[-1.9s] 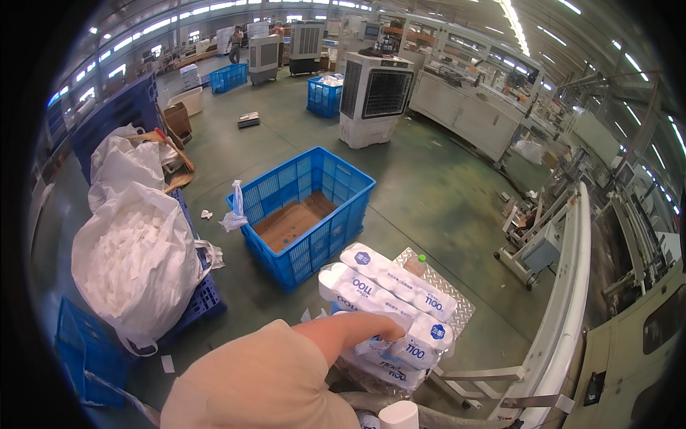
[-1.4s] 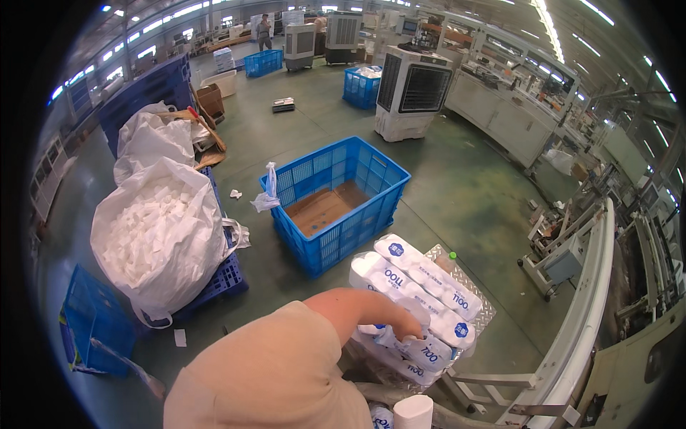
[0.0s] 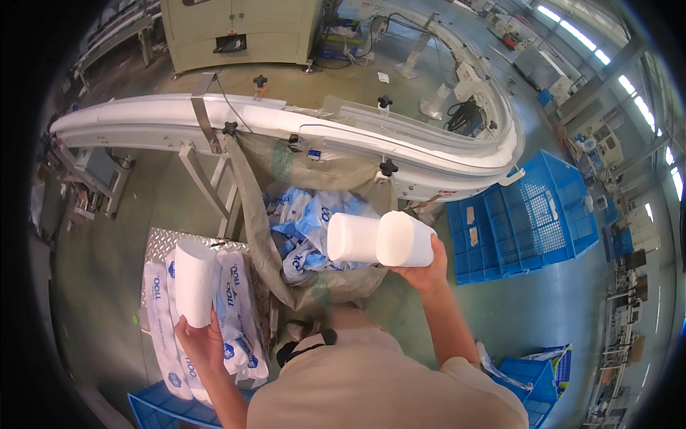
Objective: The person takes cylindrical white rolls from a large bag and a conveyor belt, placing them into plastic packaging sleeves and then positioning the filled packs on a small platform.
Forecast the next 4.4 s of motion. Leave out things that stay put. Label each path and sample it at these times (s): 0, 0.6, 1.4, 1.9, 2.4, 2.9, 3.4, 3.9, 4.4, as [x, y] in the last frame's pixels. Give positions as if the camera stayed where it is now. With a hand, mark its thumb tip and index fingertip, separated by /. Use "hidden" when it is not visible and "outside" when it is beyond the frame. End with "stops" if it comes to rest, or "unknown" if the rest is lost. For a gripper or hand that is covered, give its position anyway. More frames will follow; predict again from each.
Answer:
white paper roll: [195, 281] [396, 211] [396, 144] [398, 114] [452, 128] [464, 132] [503, 140] [523, 131] [519, 135]
white paper roll: [354, 238] [378, 276] [497, 175] [533, 134] [512, 135] [501, 145] [501, 145] [501, 145] hidden
white paper roll: [406, 240] [434, 265] [527, 186] [548, 137] [524, 127] [520, 129] [517, 138] [517, 138] hidden
left hand: [182, 316]/[190, 297] [382, 235]/[383, 224] [389, 166]/[388, 156] [401, 131]/[393, 126] [472, 145]/[449, 141] [481, 146]/[463, 143] [509, 144]/[489, 139] [515, 140]/[493, 136] [507, 168]/[488, 162]
right hand: [436, 235]/[403, 224] [461, 249]/[437, 246] [548, 183]/[533, 177] [558, 134]/[553, 135] [529, 119]/[523, 121] [525, 123]/[522, 124] [519, 122]/[508, 119] [529, 127]/[525, 121] [520, 123]/[516, 117]

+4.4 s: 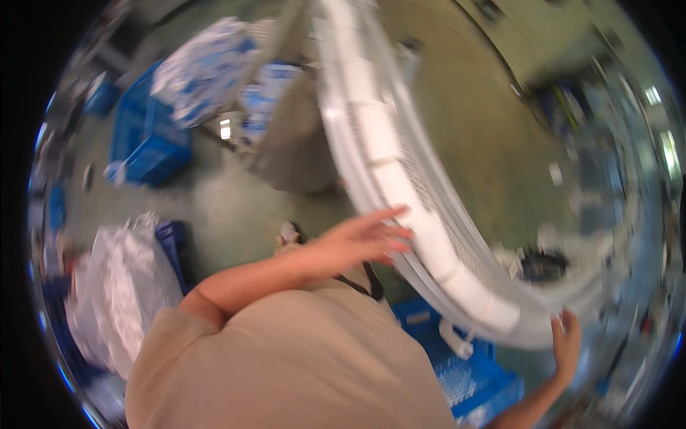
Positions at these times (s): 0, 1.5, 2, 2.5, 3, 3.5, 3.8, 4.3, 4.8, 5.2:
torn blue and white plastic roll pack: hidden [184, 83] [180, 58] [157, 40] [168, 32] [213, 41] [220, 30] [214, 22] [206, 2] outside
white paper roll: hidden hidden hidden [180, 66] [191, 84] [420, 149] [400, 125] [374, 101] hidden hidden
left hand: [396, 246]/[405, 211] [184, 86]/[187, 100] [190, 77]/[198, 78] [187, 47]/[191, 47] [205, 35]/[210, 35] [223, 16]/[235, 13] [228, 14]/[240, 12] [207, 11]/[221, 5] [203, 17]/[215, 11] outside
right hand: [556, 320]/[565, 312] [208, 85]/[200, 73] [189, 82]/[184, 65] [173, 73]/[174, 48] [176, 94]/[181, 56] [419, 154]/[454, 186] [394, 135]/[419, 146] [394, 89]/[408, 98] [372, 13]/[377, 20] [232, 19]/[230, 22]

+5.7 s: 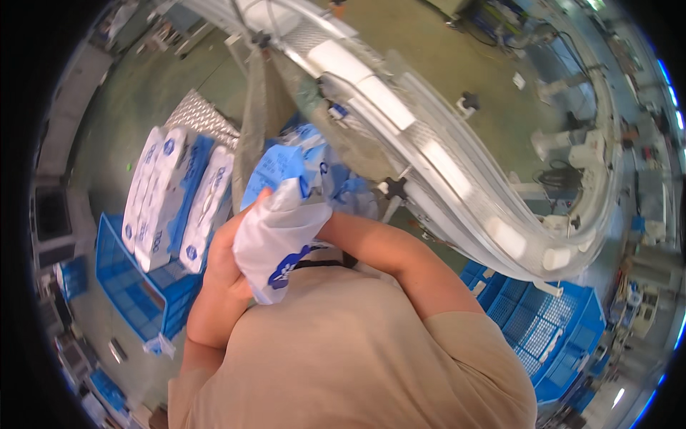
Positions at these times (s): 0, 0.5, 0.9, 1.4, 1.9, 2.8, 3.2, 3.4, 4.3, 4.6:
torn blue and white plastic roll pack: [279, 231] [367, 227] [369, 191] [313, 158] [276, 178] [300, 200] [314, 209] stops
white paper roll: hidden hidden hidden [405, 249] [496, 236] [564, 276] [554, 267] [565, 272] [594, 288] [568, 285]
left hand: [256, 193]/[294, 195] [265, 182]/[280, 176] [278, 192]/[286, 199] [227, 164]/[218, 155] [328, 233]/[333, 224] [333, 249]/[337, 244] [336, 254]/[337, 247] [300, 179]/[278, 151] [471, 291]/[471, 271] [572, 291]/[564, 258]
right hand: [264, 213]/[255, 201] [319, 205]/[317, 185] [325, 219]/[315, 201] [412, 234]/[396, 237] [515, 242]/[517, 223] [580, 294]/[575, 277] [567, 285]/[561, 270] [568, 292]/[563, 274] [600, 304]/[596, 292] [580, 291]/[571, 272]

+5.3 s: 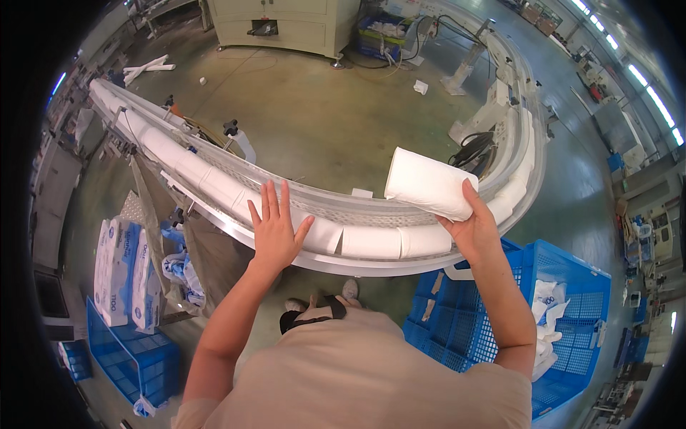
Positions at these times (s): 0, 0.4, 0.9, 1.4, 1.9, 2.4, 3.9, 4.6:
white paper roll: [431, 184] [381, 229] [382, 214] [435, 183] hidden hidden [415, 201] [222, 277]
left hand: [309, 215]/[285, 180] [315, 207]/[335, 197] [374, 244]/[379, 216] [339, 215]/[326, 182] [331, 217]/[329, 203] [334, 219]/[326, 218] [327, 214]/[325, 212] [252, 346]/[253, 338]
right hand: [470, 182]/[450, 177] [415, 235]/[413, 189] [418, 196]/[398, 192] [468, 181]/[455, 179] [454, 199]/[437, 199] [444, 208]/[443, 192] [461, 201]/[444, 197] [230, 276]/[239, 246]

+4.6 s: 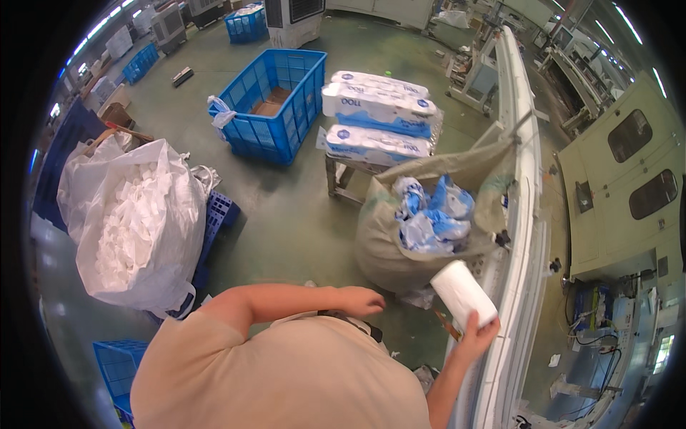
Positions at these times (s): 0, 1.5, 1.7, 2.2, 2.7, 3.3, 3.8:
left hand: [377, 312]/[378, 308] [202, 170]/[206, 171] [181, 164]/[184, 165] [176, 134]/[177, 137] [171, 117]/[171, 119] [215, 38]/[216, 40] [214, 51]/[213, 52]
right hand: [477, 314]/[492, 312] [273, 99]/[278, 104] [288, 115]/[292, 114] [239, 74]/[243, 75] [226, 59]/[228, 60] [255, 47]/[257, 49] [261, 12]/[263, 13]

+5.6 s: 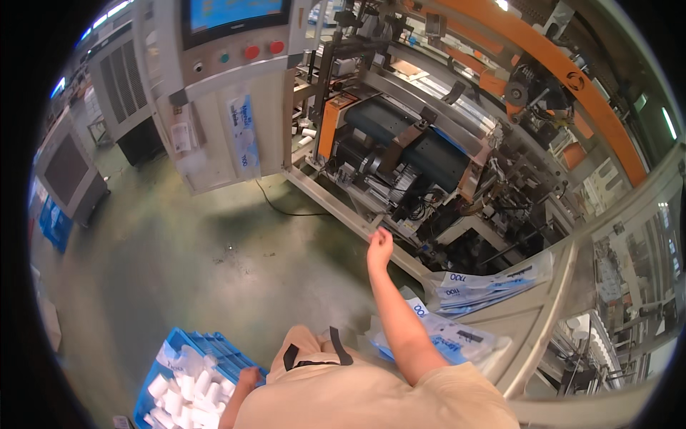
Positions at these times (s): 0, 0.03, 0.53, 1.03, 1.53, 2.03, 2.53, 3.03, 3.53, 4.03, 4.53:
flat blue and white plastic sleeve: hidden hidden hidden [468, 145] [468, 145] [427, 79] [384, 160] [429, 255] [440, 311] [458, 325] [463, 327]
left hand: [258, 363]/[261, 367] [256, 364]/[259, 369] [242, 269]/[242, 272] [289, 248]/[291, 249] [294, 258]/[294, 263] [305, 209]/[305, 215] [379, 139]/[387, 137] [445, 260]/[454, 257] [460, 315]/[466, 317] [495, 348]/[492, 342] [486, 348]/[481, 344]
right hand: [376, 238]/[378, 234] [377, 225]/[379, 221] [407, 106]/[416, 99] [434, 111]/[439, 116] [436, 125]/[438, 129] [430, 90]/[437, 88] [376, 191]/[393, 188] [418, 265]/[453, 259] [459, 329]/[462, 332] [496, 356]/[496, 360] [485, 355]/[485, 361]

